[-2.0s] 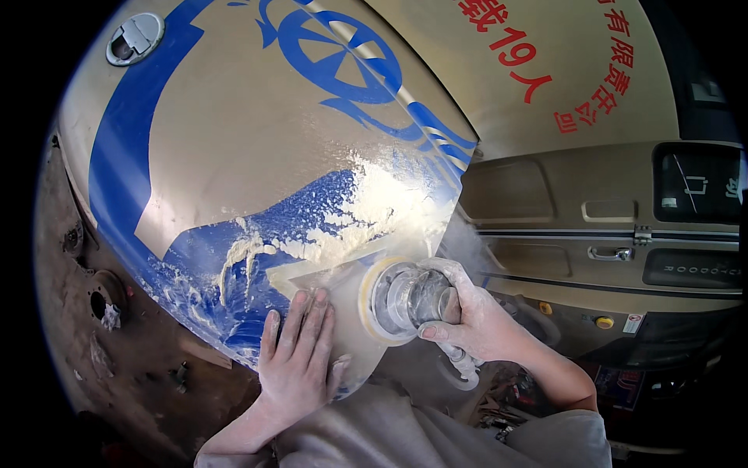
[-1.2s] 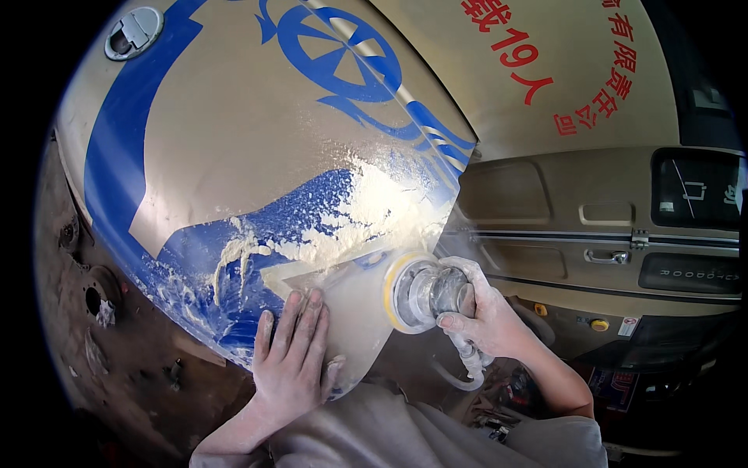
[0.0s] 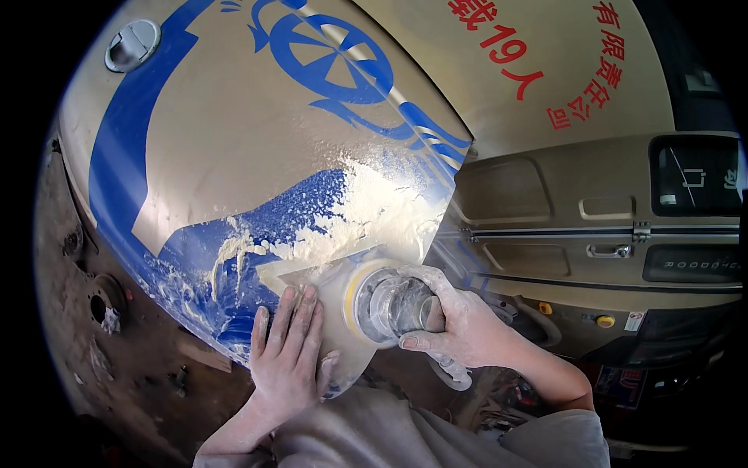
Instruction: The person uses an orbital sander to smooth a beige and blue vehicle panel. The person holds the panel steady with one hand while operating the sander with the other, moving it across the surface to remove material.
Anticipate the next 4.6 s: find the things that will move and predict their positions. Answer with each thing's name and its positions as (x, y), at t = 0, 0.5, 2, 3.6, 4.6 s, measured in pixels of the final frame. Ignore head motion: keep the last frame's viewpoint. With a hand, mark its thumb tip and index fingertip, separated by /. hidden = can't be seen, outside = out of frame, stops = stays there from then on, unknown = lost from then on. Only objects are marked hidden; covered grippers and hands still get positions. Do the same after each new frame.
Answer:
orbital sander with yellow pad: (394, 304) (405, 316) (503, 316) (415, 290) (416, 297)
left hand: (329, 351)/(313, 305) (326, 352)/(311, 306) (375, 375)/(358, 309) (354, 370)/(333, 320) (355, 371)/(334, 324)
right hand: (408, 339)/(415, 270) (412, 348)/(420, 274) (495, 361)/(517, 305) (424, 314)/(435, 264) (424, 320)/(435, 268)

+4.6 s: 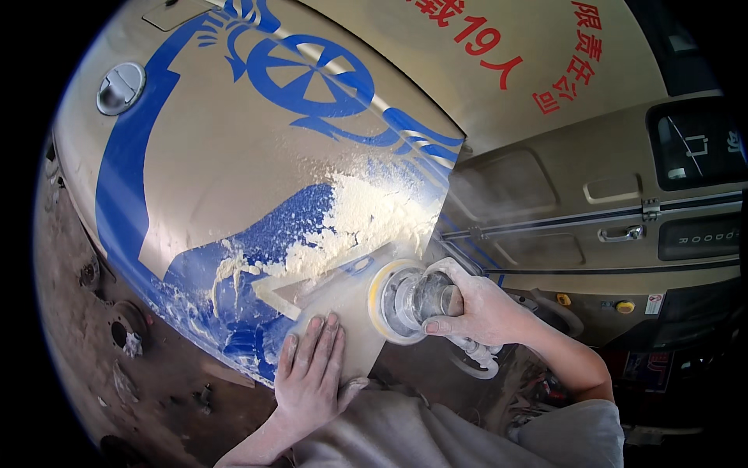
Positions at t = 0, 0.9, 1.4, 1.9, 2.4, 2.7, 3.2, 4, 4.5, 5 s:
orbital sander with yellow pad: (415, 301) (522, 276) (521, 293) (508, 289) (508, 289) (494, 307) (391, 346) (383, 345) (408, 310) (389, 347)
left hand: (361, 378)/(336, 332) (382, 357)/(353, 293) (407, 344)/(388, 277) (348, 404)/(313, 361) (419, 338)/(400, 279) (368, 382)/(337, 331) (279, 346)/(254, 309) stops
right hand: (422, 324)/(433, 271) (498, 324)/(541, 259) (517, 341)/(539, 279) (515, 333)/(520, 274) (530, 330)/(522, 267) (515, 349)/(509, 278) (408, 377)/(394, 307) (401, 379)/(399, 306) (410, 346)/(421, 280) (406, 386)/(404, 318)

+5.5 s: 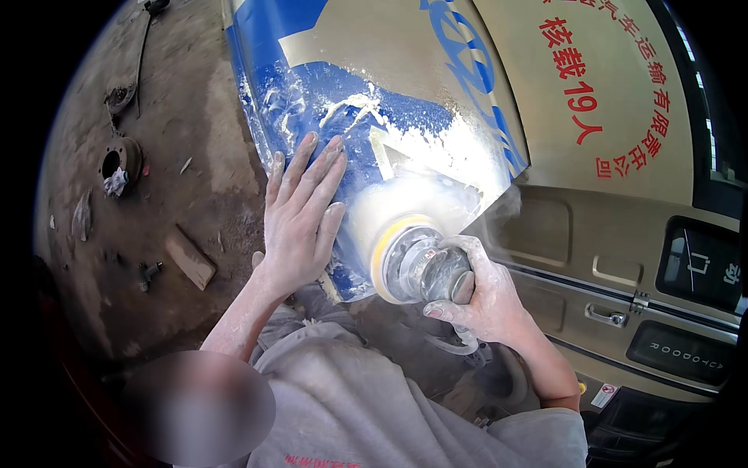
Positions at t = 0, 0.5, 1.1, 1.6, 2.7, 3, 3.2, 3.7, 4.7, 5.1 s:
orbital sander with yellow pad: (422, 263) (429, 261) (413, 277) (422, 264) (419, 251) (393, 235) (385, 233) (389, 230) (391, 241) (417, 237)
left hand: (331, 205)/(339, 156) (327, 204)/(336, 155) (324, 208)/(332, 161) (323, 206)/(332, 161) (312, 204)/(324, 161) (318, 203)/(327, 160) (320, 203)/(329, 161) (310, 204)/(323, 161) (308, 201)/(318, 158) (305, 202)/(315, 158)
right hand: (432, 298)/(457, 234) (440, 292)/(461, 236) (405, 320)/(434, 247) (420, 297)/(444, 232) (411, 291)/(437, 212) (392, 292)/(416, 192) (383, 284)/(408, 186) (378, 288)/(407, 193) (393, 279)/(424, 212) (412, 264)/(437, 216)

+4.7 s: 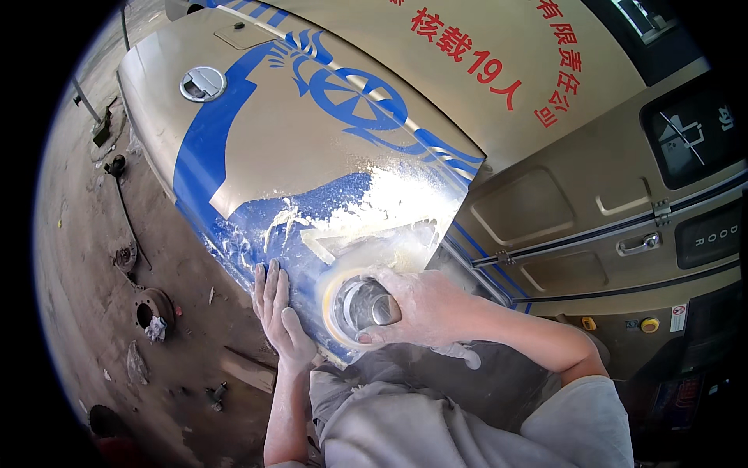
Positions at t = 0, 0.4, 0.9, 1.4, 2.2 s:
orbital sander with yellow pad: (361, 307) (380, 294) (362, 294) (363, 284) (523, 319)
left hand: (286, 306)/(282, 270) (285, 307)/(281, 270) (284, 306)/(278, 270) (285, 307)/(278, 271) (405, 307)/(406, 243)
right hand: (372, 335)/(381, 269) (378, 320)/(397, 265) (367, 317)/(388, 268) (366, 309)/(392, 266) (497, 341)/(544, 317)

